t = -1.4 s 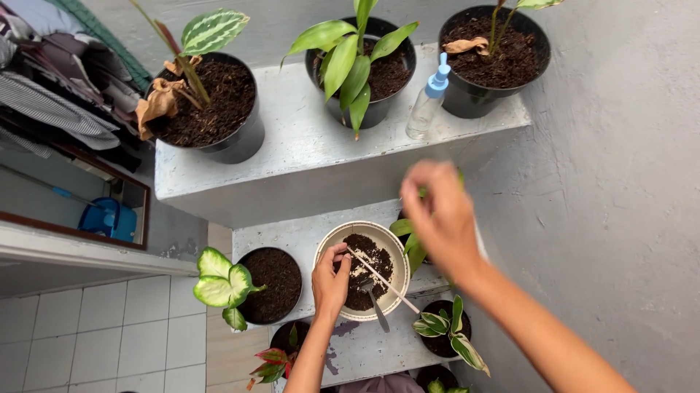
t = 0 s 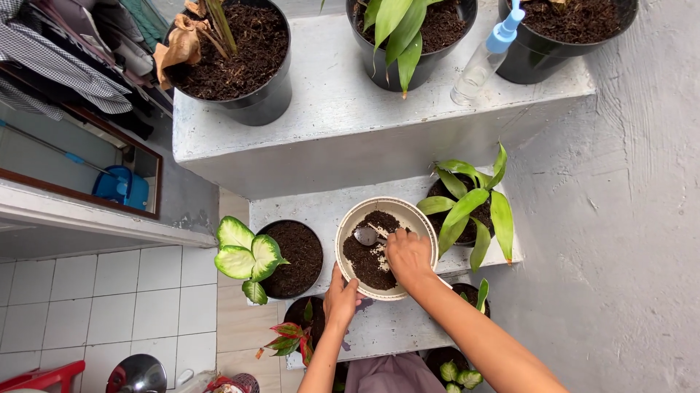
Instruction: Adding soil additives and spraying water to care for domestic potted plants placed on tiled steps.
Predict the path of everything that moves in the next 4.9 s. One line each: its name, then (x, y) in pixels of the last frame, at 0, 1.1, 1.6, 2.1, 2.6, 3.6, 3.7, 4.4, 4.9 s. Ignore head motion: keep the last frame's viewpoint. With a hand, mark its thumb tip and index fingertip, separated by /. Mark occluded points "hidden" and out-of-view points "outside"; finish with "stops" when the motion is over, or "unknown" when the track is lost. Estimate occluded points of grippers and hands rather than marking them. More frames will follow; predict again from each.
metal spoon: (381, 240) (379, 272) (371, 274) (395, 268) (424, 269) (469, 235) (468, 236) (475, 242) (478, 235)
cream plastic bowl of soil: (385, 248) (379, 234) (379, 235) (379, 234) (387, 233) stops
left hand: (354, 281)/(340, 256) (349, 268)/(326, 240) (354, 270)/(332, 240) (351, 269)/(337, 247) (384, 245)/(359, 230) (401, 248)/(384, 234) (401, 248)/(384, 234) (404, 246)/(390, 232) (407, 242)/(395, 229)
right hand: (391, 248)/(394, 241) (391, 291)/(392, 284) (377, 277)/(376, 280) (404, 267)/(399, 275) (440, 276)/(431, 282) (478, 235)/(467, 243) (477, 236)/(469, 246) (492, 243)/(490, 261) (493, 241)/(490, 249)

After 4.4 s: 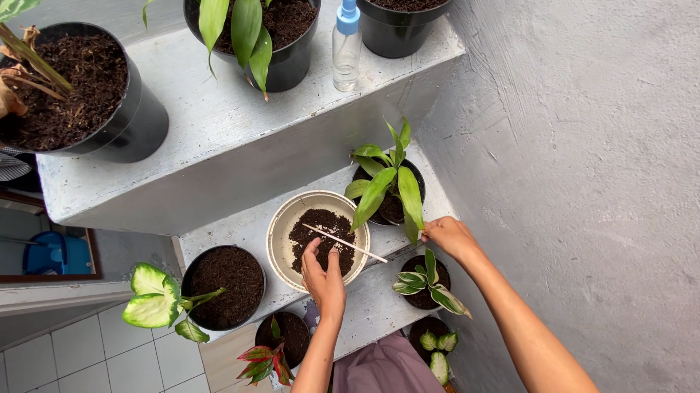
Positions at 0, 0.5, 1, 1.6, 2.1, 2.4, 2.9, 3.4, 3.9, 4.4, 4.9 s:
metal spoon: (407, 226) (407, 218) (365, 255) (317, 247) (353, 233) (332, 268) (325, 268) (317, 274) (298, 276) (309, 264) (346, 254)
cream plastic bowl of soil: (318, 241) (318, 241) (318, 241) (319, 245) (316, 244) (314, 244) (307, 248) (302, 242) (305, 243) (311, 243) (301, 237)
left hand: (333, 251)/(318, 240) (334, 246)/(321, 235) (302, 270)/(276, 258) (300, 282)/(270, 281) (296, 287)/(279, 267) (292, 289)/(270, 270) (287, 294)/(262, 275) (294, 287)/(258, 274) (297, 288)/(262, 273) (294, 285)/(275, 270) (302, 271)/(269, 274)
right hand: (421, 223)/(424, 241) (420, 221)/(420, 230) (381, 260)/(387, 259) (348, 261)/(339, 248) (369, 252)/(364, 240) (364, 277)/(352, 268) (349, 281)/(339, 269) (332, 287)/(337, 282) (311, 282)/(318, 280) (322, 263)/(320, 273) (367, 256)/(361, 265)

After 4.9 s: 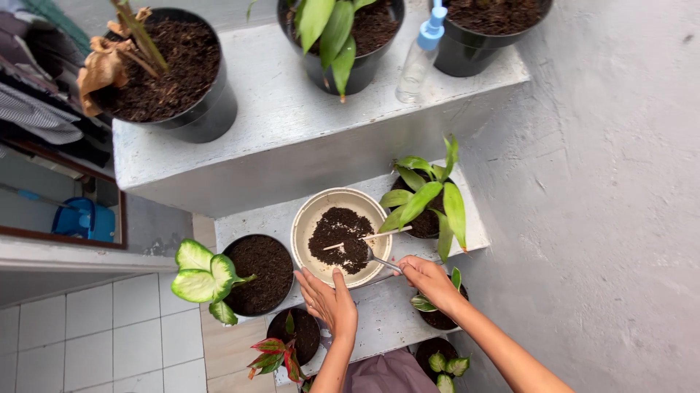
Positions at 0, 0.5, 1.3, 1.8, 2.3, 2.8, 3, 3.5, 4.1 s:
metal spoon: (382, 261) (450, 257) (474, 201) (469, 210) (415, 262) (363, 223) (356, 228) (349, 256) (345, 246)
left hand: (336, 272)/(303, 269) (392, 251)/(378, 235) (416, 242)/(416, 233) (408, 244)/(407, 236) (349, 262)/(341, 253) (317, 278)/(294, 271) (312, 278)/(295, 270) (310, 274)/(305, 271) (315, 276)/(310, 269)
right hand: (403, 265)/(396, 274) (474, 268)/(464, 278) (483, 219)/(490, 220) (482, 224)/(487, 226) (439, 274)/(437, 276) (370, 240)/(376, 229) (364, 241)/(365, 229) (365, 268)/(363, 257) (356, 254)/(357, 247)

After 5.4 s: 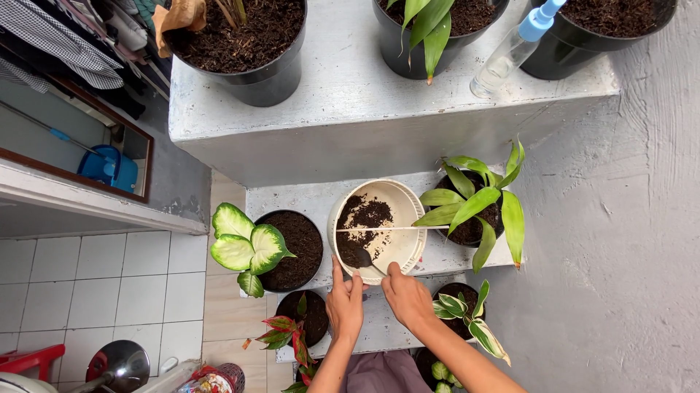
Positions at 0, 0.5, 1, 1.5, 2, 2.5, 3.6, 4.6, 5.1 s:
metal spoon: (374, 267) (354, 257) (372, 248) (421, 268) (512, 277) (521, 230) (529, 225) (445, 266) (382, 223)
left hand: (359, 273)/(332, 254) (355, 273)/(329, 253) (352, 266)/(338, 248) (361, 263)/(340, 253) (427, 240)/(416, 222) (449, 232)/(437, 219) (439, 233)/(431, 223) (364, 268)/(346, 262) (343, 260)/(340, 257)
right hand: (386, 277)/(396, 277) (364, 263)/(368, 269) (385, 253)/(383, 259) (446, 275)/(446, 282) (546, 292)/(545, 303) (541, 242)/(537, 250) (535, 231)/(544, 235) (469, 281)/(473, 283) (396, 242)/(397, 235)

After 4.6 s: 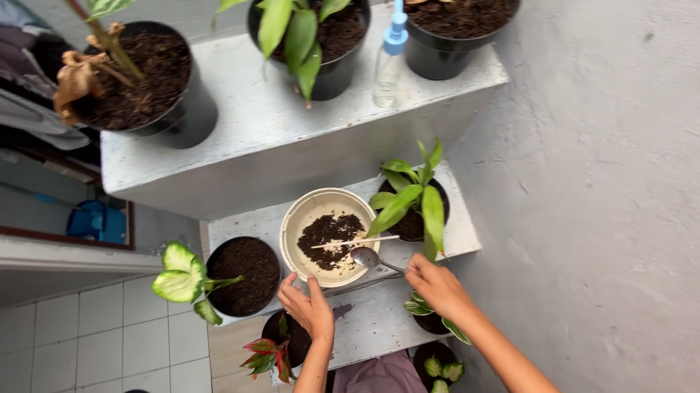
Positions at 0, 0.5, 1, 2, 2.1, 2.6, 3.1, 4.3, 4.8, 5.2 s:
metal spoon: (384, 263) (330, 232) (328, 258) (322, 266) (316, 271) (307, 272) (334, 269) (455, 252) (451, 201) (448, 203)
cream plastic bowl of soil: (330, 237) (325, 238) (327, 234) (318, 234) (318, 236) (318, 239) (320, 236) (317, 229) stops
left hand: (312, 278)/(295, 275) (293, 273)/(296, 271) (300, 274)/(300, 261) (301, 281)/(274, 266) (302, 282)/(275, 268) (302, 283)/(279, 271) (295, 276)/(293, 265) (379, 245)/(375, 226) (391, 239)/(389, 223) (390, 236)/(391, 226)
right hand: (406, 273)/(413, 274) (342, 247)/(343, 241) (341, 262)/(339, 254) (329, 282)/(340, 281) (324, 283)/(334, 282) (314, 279)/(319, 286) (344, 274)/(345, 280) (479, 269)/(474, 275) (460, 209)/(469, 211) (460, 219)/(468, 219)

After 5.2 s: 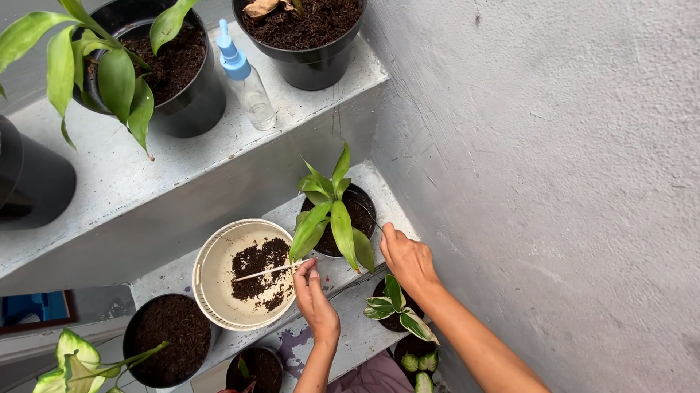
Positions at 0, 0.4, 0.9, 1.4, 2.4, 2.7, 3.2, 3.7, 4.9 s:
clear spray bottle with blue top: (247, 83) (247, 83) (247, 83) (247, 83) (242, 89) (256, 194) (346, 276) (428, 305) (367, 312)
metal spoon: (374, 219) (381, 220) (331, 283) (272, 293) stops
left hand: (312, 274)/(314, 261) (306, 277)/(309, 265) (238, 305)/(241, 294) (206, 325)/(207, 313) (171, 279)/(183, 265) (218, 274)/(200, 248) (354, 341)/(351, 299) (328, 329)/(323, 300) (371, 365)/(375, 338)
right hand: (383, 238)/(392, 236) (390, 239)/(400, 241) (356, 286)/(358, 293) (278, 307)/(291, 296) (183, 75)/(203, 50) (203, 201)/(214, 174) (304, 338)/(309, 312) (411, 271)/(409, 314) (341, 308)/(333, 342)

